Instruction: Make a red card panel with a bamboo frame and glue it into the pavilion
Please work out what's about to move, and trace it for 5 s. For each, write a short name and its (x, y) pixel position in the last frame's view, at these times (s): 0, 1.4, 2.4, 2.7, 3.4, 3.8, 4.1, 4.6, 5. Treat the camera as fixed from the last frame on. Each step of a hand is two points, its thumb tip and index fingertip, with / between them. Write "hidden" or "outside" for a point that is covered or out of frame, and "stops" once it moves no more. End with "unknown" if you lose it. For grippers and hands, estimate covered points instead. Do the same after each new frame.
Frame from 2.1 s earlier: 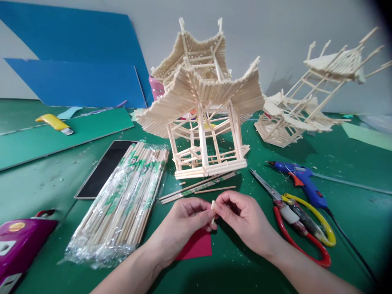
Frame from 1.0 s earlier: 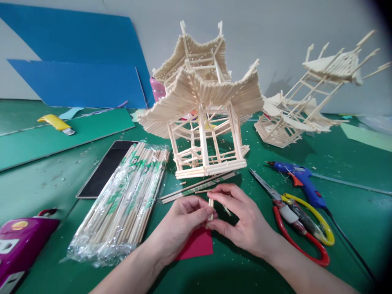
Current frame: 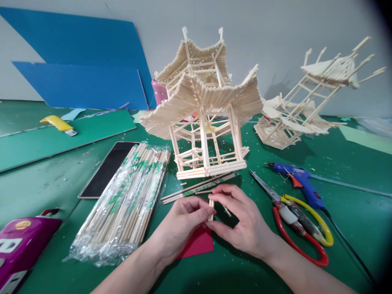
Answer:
red card piece: (198, 243) (156, 237) (152, 236) stops
short bamboo stick: (210, 209) hidden hidden hidden hidden (203, 202) stops
short bamboo stick: hidden hidden hidden hidden (230, 207) (231, 204) (232, 200) (220, 206) (207, 204)
left hand: (216, 208)/(214, 215) (208, 203)/(206, 213) (207, 211)/(208, 205) (206, 209)/(207, 202) (207, 211)/(206, 209) (202, 208)/(200, 214) (200, 209)/(200, 216) (206, 209)/(209, 212) (209, 209)/(211, 218)
right hand: (211, 222)/(208, 199) (226, 213)/(219, 195) (233, 209)/(235, 215) (232, 209)/(233, 215) (236, 206)/(237, 214) (241, 204)/(234, 208) (239, 201)/(233, 203) (223, 199)/(221, 201) (225, 207)/(222, 206)

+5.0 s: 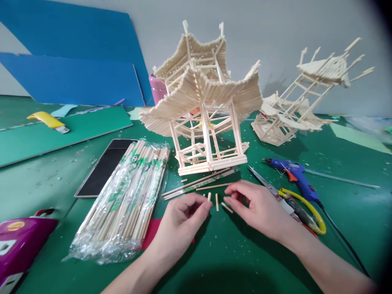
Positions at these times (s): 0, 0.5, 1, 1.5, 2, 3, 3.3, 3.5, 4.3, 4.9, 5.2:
short bamboo stick: (209, 198) (207, 196) (211, 201) (211, 202) (212, 203) (206, 198) (207, 202) (217, 249) (216, 225) (216, 214) (215, 205)
short bamboo stick: (227, 207) (227, 200) (214, 205) (214, 203) (215, 203) (210, 200) (208, 217) (225, 248) (219, 221) (218, 212) (218, 203)
left hand: (211, 203)/(213, 212) (212, 199)/(213, 208) (216, 202)/(218, 214) (220, 210)/(220, 216) (221, 211)/(220, 218) (212, 202)/(218, 205) (216, 206)/(213, 217) (227, 234)/(221, 247) (229, 236)/(225, 237) (223, 218)/(224, 227) (219, 208)/(220, 222)
right hand: (227, 201)/(223, 200) (233, 204)/(228, 207) (214, 198)/(214, 199) (214, 207)/(212, 205) (214, 206)/(214, 209) (213, 202)/(215, 211) (215, 209)/(214, 215) (217, 221)/(213, 224) (216, 223)/(216, 226) (217, 211)/(222, 218) (217, 207)/(216, 206)

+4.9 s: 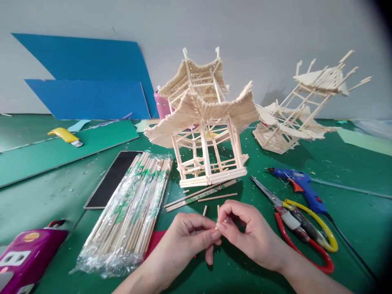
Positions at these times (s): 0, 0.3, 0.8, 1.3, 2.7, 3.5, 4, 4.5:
scissors with red and yellow handles: (293, 220) (293, 220) (293, 220) (293, 220) (293, 220) (289, 216) (286, 256) (257, 256)
short bamboo stick: (217, 228) (215, 219) (214, 221) (214, 220) (216, 218) (232, 217) (228, 214) (225, 214)
short bamboo stick: (219, 226) (218, 216) (215, 225) (214, 225) (218, 217) (233, 215) (229, 212) hidden
left hand: (224, 233)/(225, 242) (219, 222)/(221, 237) (216, 217)/(223, 234) (217, 216)/(222, 238) (224, 220)/(228, 234) (241, 222)/(241, 233) (226, 222)/(237, 219) (218, 219)/(229, 216)
right hand: (218, 226)/(223, 232) (218, 221)/(216, 220) (219, 217)/(218, 228) (218, 215)/(217, 227) (216, 217)/(218, 229) (310, 238)/(301, 216) (291, 285)/(283, 240) (260, 287)/(257, 241)

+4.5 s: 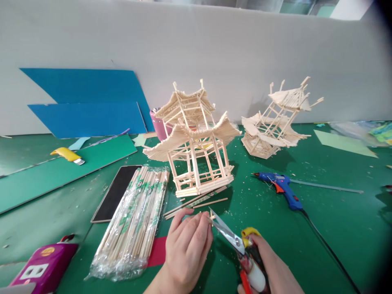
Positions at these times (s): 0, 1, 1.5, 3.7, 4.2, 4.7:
scissors with red and yellow handles: (244, 252) (243, 257) (260, 239) hidden hidden (243, 257)
short bamboo stick: (212, 218) (211, 217) (212, 227) (216, 229) stops
left hand: (207, 223)/(215, 219) (209, 231)/(219, 226) (210, 230)/(214, 222) (209, 237)/(219, 236) (214, 233)/(220, 248) (214, 232)/(219, 247)
right hand: (246, 277)/(244, 240) (239, 280)/(239, 253) (258, 252)/(256, 237) unknown

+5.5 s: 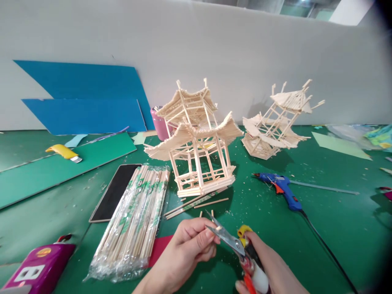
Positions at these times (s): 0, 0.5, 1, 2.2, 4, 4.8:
right hand: (243, 281)/(236, 245) (239, 276)/(236, 239) (242, 273)/(237, 247) (239, 278)/(237, 242) unknown

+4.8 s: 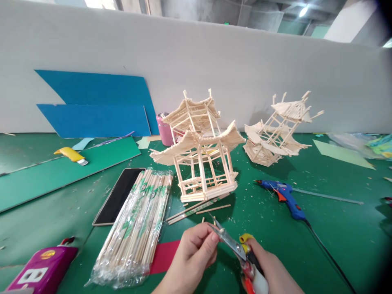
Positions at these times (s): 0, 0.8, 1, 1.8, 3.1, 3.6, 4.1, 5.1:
short bamboo stick: (220, 231) (221, 234) (220, 234) (221, 236) (222, 238) (221, 235) (223, 239) (222, 242)
left hand: (219, 233)/(224, 247) (219, 237)/(225, 248) (216, 236)/(225, 249) (216, 236)/(221, 254) (217, 237)/(223, 257) (218, 235)/(224, 253) (217, 237)/(222, 259) (217, 240)/(222, 265)

